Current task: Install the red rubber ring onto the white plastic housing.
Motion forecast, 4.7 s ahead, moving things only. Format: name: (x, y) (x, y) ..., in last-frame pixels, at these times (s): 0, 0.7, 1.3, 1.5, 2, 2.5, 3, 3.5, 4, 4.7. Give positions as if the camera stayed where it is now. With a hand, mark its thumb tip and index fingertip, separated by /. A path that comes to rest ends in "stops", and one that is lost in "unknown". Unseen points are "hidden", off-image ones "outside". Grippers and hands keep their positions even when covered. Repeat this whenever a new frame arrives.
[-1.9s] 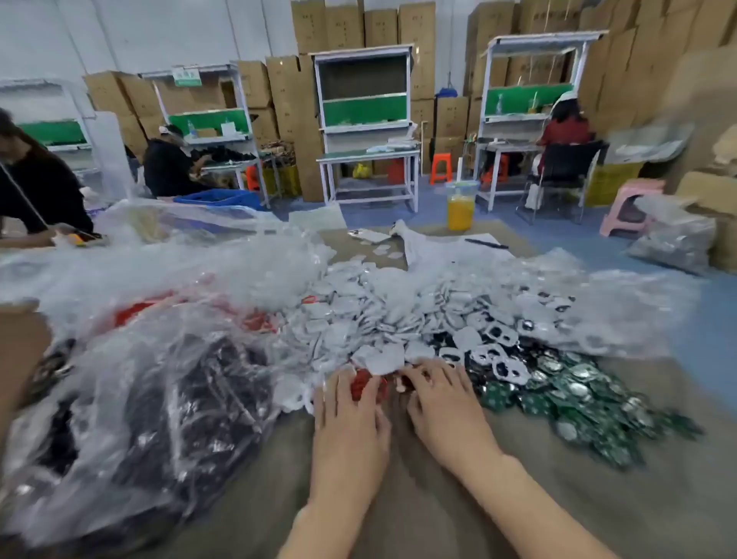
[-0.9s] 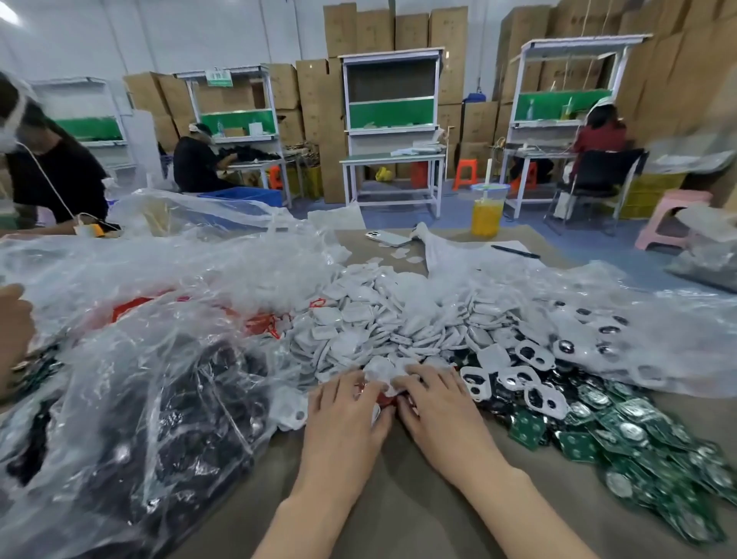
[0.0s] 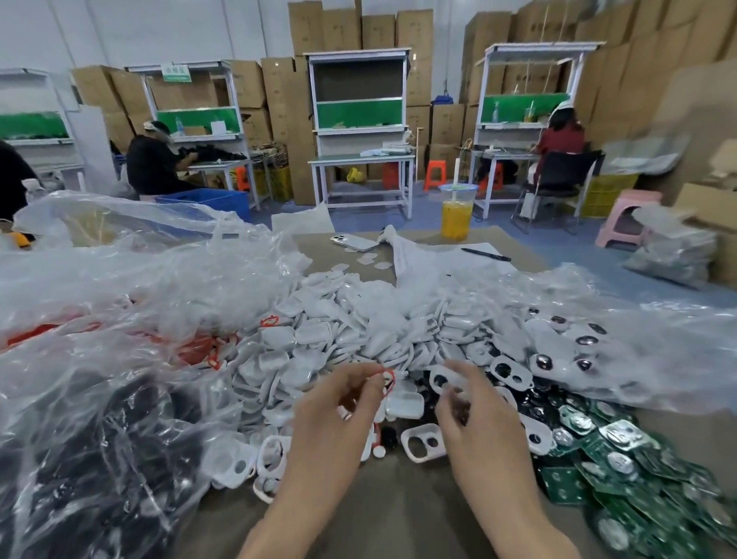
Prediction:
red rubber ring: (387, 382) (378, 390) (381, 391) (383, 391) (379, 393) (386, 393) (384, 389) (380, 380) (361, 372) (384, 384)
white plastic housing: (448, 380) (398, 374) (403, 403) (400, 403) (395, 386) (396, 386) (393, 403) (411, 397) (405, 389) (390, 389)
left hand: (379, 379)/(387, 370) (369, 384)/(378, 384) (396, 396)/(396, 371) (390, 405)/(394, 375) (391, 400)/(383, 386) (394, 402)/(385, 397) (387, 395)/(384, 395) (383, 391)/(386, 389) (375, 377)/(369, 377) (387, 395)/(376, 373)
right hand: (436, 395)/(433, 366) (380, 397)/(375, 386) (402, 376)/(375, 386) (397, 380)/(379, 385) (391, 388)/(382, 392) (396, 392)/(388, 399) (394, 396)/(385, 396) (382, 398)/(385, 393) (407, 382)/(396, 362) (393, 393)/(397, 381)

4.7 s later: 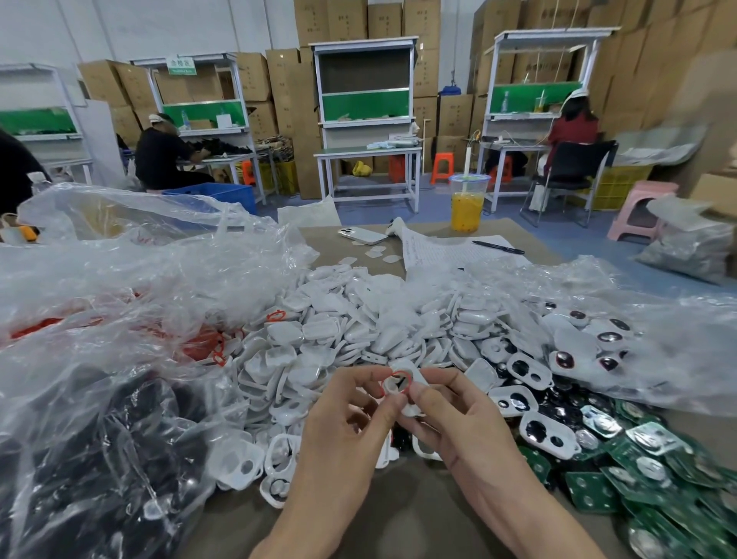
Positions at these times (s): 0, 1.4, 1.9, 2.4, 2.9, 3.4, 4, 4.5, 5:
red rubber ring: (397, 384) (401, 386) (402, 385) (405, 383) (412, 369) (396, 376) (385, 388) (384, 392) (384, 395)
left hand: (402, 395)/(389, 372) (410, 397)/(400, 382) (388, 390)/(394, 374) (400, 386)/(400, 367) (382, 381)/(385, 374) (385, 381)/(391, 384) (378, 386)/(384, 394) (378, 391)/(383, 396) (379, 391)/(384, 401)
right hand: (408, 394)/(411, 381) (411, 385)/(387, 388) (414, 389)/(388, 389) (417, 386)/(384, 387) (426, 374)/(402, 374) (406, 381)/(395, 375) (393, 397)/(384, 385) (388, 400)/(381, 394) (390, 399)/(382, 396)

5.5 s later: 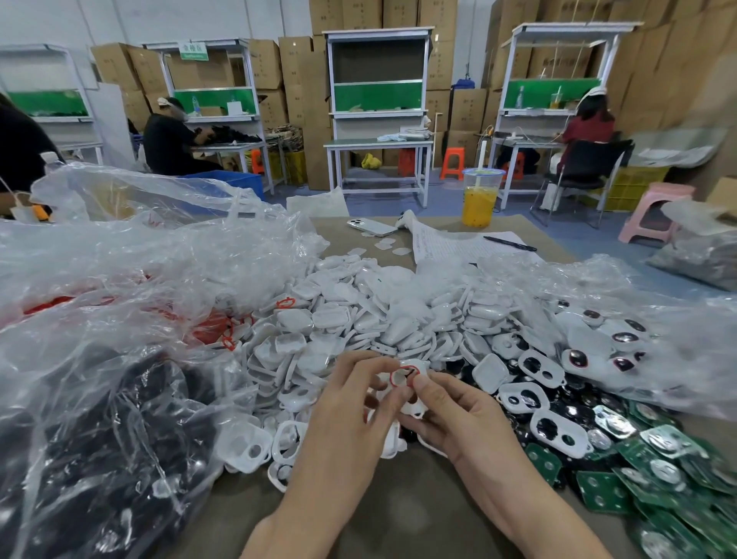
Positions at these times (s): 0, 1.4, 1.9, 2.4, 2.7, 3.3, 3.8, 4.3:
red rubber ring: (407, 375) (398, 367) (401, 371) (399, 381) (399, 390) (402, 389) (394, 391) (402, 400)
white plastic housing: (411, 387) (435, 395) (439, 386) (434, 397) (430, 408) (430, 410) (423, 393) (423, 394)
left hand: (409, 381)/(407, 367) (390, 365)/(389, 359) (398, 372)/(398, 367) (399, 378)/(401, 371) (398, 384)/(409, 380) (404, 383)/(412, 372) (391, 376)/(402, 373) (398, 386)/(410, 394)
right hand: (418, 376)/(396, 374) (415, 366)/(400, 380) (423, 373)/(404, 381) (412, 397)/(412, 395) (409, 411)/(407, 407) (407, 412)/(412, 419) (405, 392)/(394, 384) (402, 395)/(390, 385)

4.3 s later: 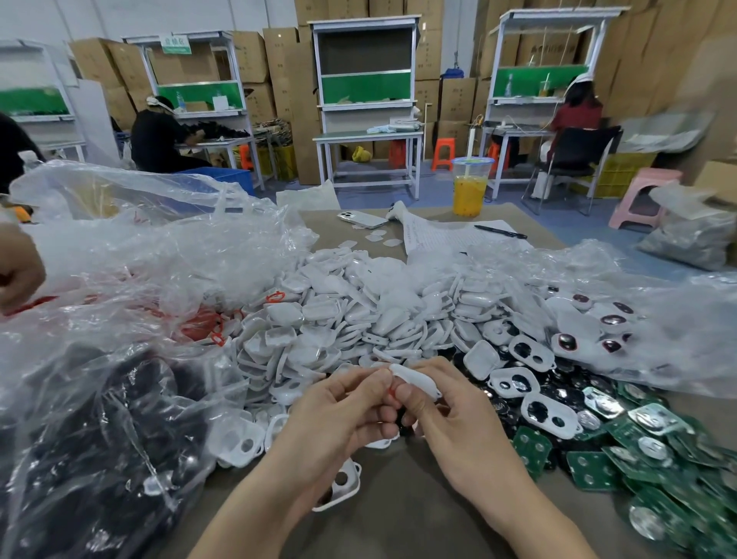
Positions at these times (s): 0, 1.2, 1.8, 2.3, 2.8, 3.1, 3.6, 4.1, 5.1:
red rubber ring: (394, 390) (385, 362) (386, 364) (383, 365) (389, 366) (389, 369) hidden hidden hidden
white plastic housing: (415, 383) (401, 363) (400, 367) (397, 371) (401, 376) stops
left hand: (389, 375)/(402, 383) (391, 371)/(387, 356) (390, 376)/(393, 359) (386, 372)/(390, 355) (399, 372)/(388, 369) (405, 373)/(382, 375) (391, 362)/(392, 357) (386, 371)/(390, 359) (388, 368)/(393, 360)
right hand: (394, 384)/(381, 375) (404, 371)/(387, 361) (403, 373)/(386, 363) (403, 373)/(383, 365) (409, 365)/(386, 365) (402, 370)/(385, 362) (394, 379)/(385, 368) stops

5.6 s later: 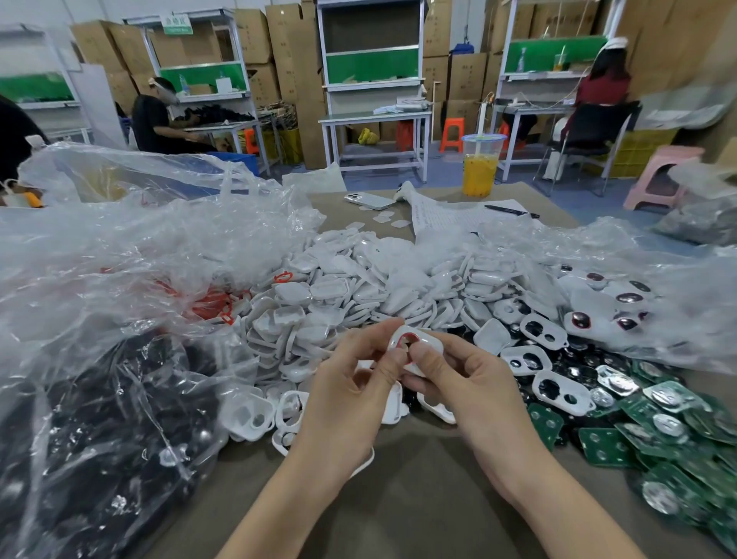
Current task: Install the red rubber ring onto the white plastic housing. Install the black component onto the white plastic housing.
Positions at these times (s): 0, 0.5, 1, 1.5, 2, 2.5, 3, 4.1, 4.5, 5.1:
red rubber ring: (408, 340) (403, 342) (398, 345) (399, 346) (405, 344) (410, 343) (480, 319) (559, 308) (606, 313) (540, 310)
white plastic housing: (415, 349) (415, 353) (400, 356) (402, 354) (403, 350) (403, 348) (482, 331) (557, 320) (603, 322) (543, 321)
left hand: (403, 347)/(406, 324) (399, 342)/(406, 326) (400, 344)/(400, 324) (415, 341)/(415, 324) (408, 339)/(417, 324) (403, 334)/(415, 321) (404, 347)/(432, 350) (477, 412)/(478, 392) (438, 387)/(433, 370) (460, 357)/(467, 357)
right hand: (417, 347)/(401, 331) (410, 346)/(399, 334) (414, 348)/(402, 344) (411, 344)/(402, 349) (411, 343)/(403, 350) (412, 344)/(395, 331) (485, 321)/(448, 333) (559, 300)/(546, 308) (612, 308)/(598, 314) (539, 312)/(537, 284)

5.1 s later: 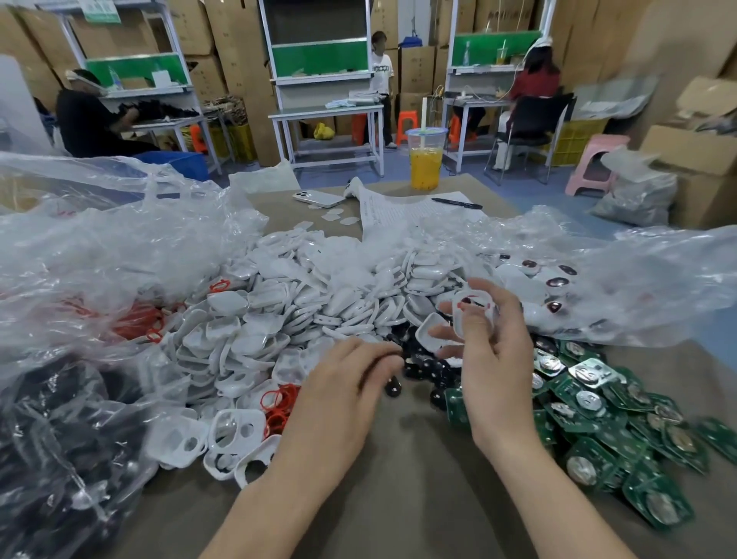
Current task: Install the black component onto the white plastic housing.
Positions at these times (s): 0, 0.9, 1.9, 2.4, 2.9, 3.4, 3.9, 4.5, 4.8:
white plastic housing: (473, 313) (423, 338) (383, 346) (377, 346) (381, 351) (384, 353) (419, 330) (373, 372) (376, 368)
black oval component: hidden (390, 335) (382, 336) (377, 339) (381, 341) (383, 345) (425, 321) (378, 363) (381, 358)
white two-hole plastic housing: (258, 463) hidden hidden hidden hidden hidden hidden (308, 470) (315, 496)
left hand: (396, 357)/(405, 355) (375, 339)/(388, 332) (372, 338)/(378, 335) (374, 333)/(365, 329) (362, 331)/(379, 325) (375, 346)/(381, 338) (325, 333)/(343, 322) (300, 436)/(302, 390) (250, 418)/(264, 392)
right hand: (470, 305)/(465, 278) (401, 326)/(404, 313) (380, 351)/(368, 319) (376, 350)/(366, 319) (382, 343)/(368, 326) (383, 342)/(370, 334) (421, 315)/(429, 317) (367, 359)/(378, 365) (372, 354)/(378, 357)

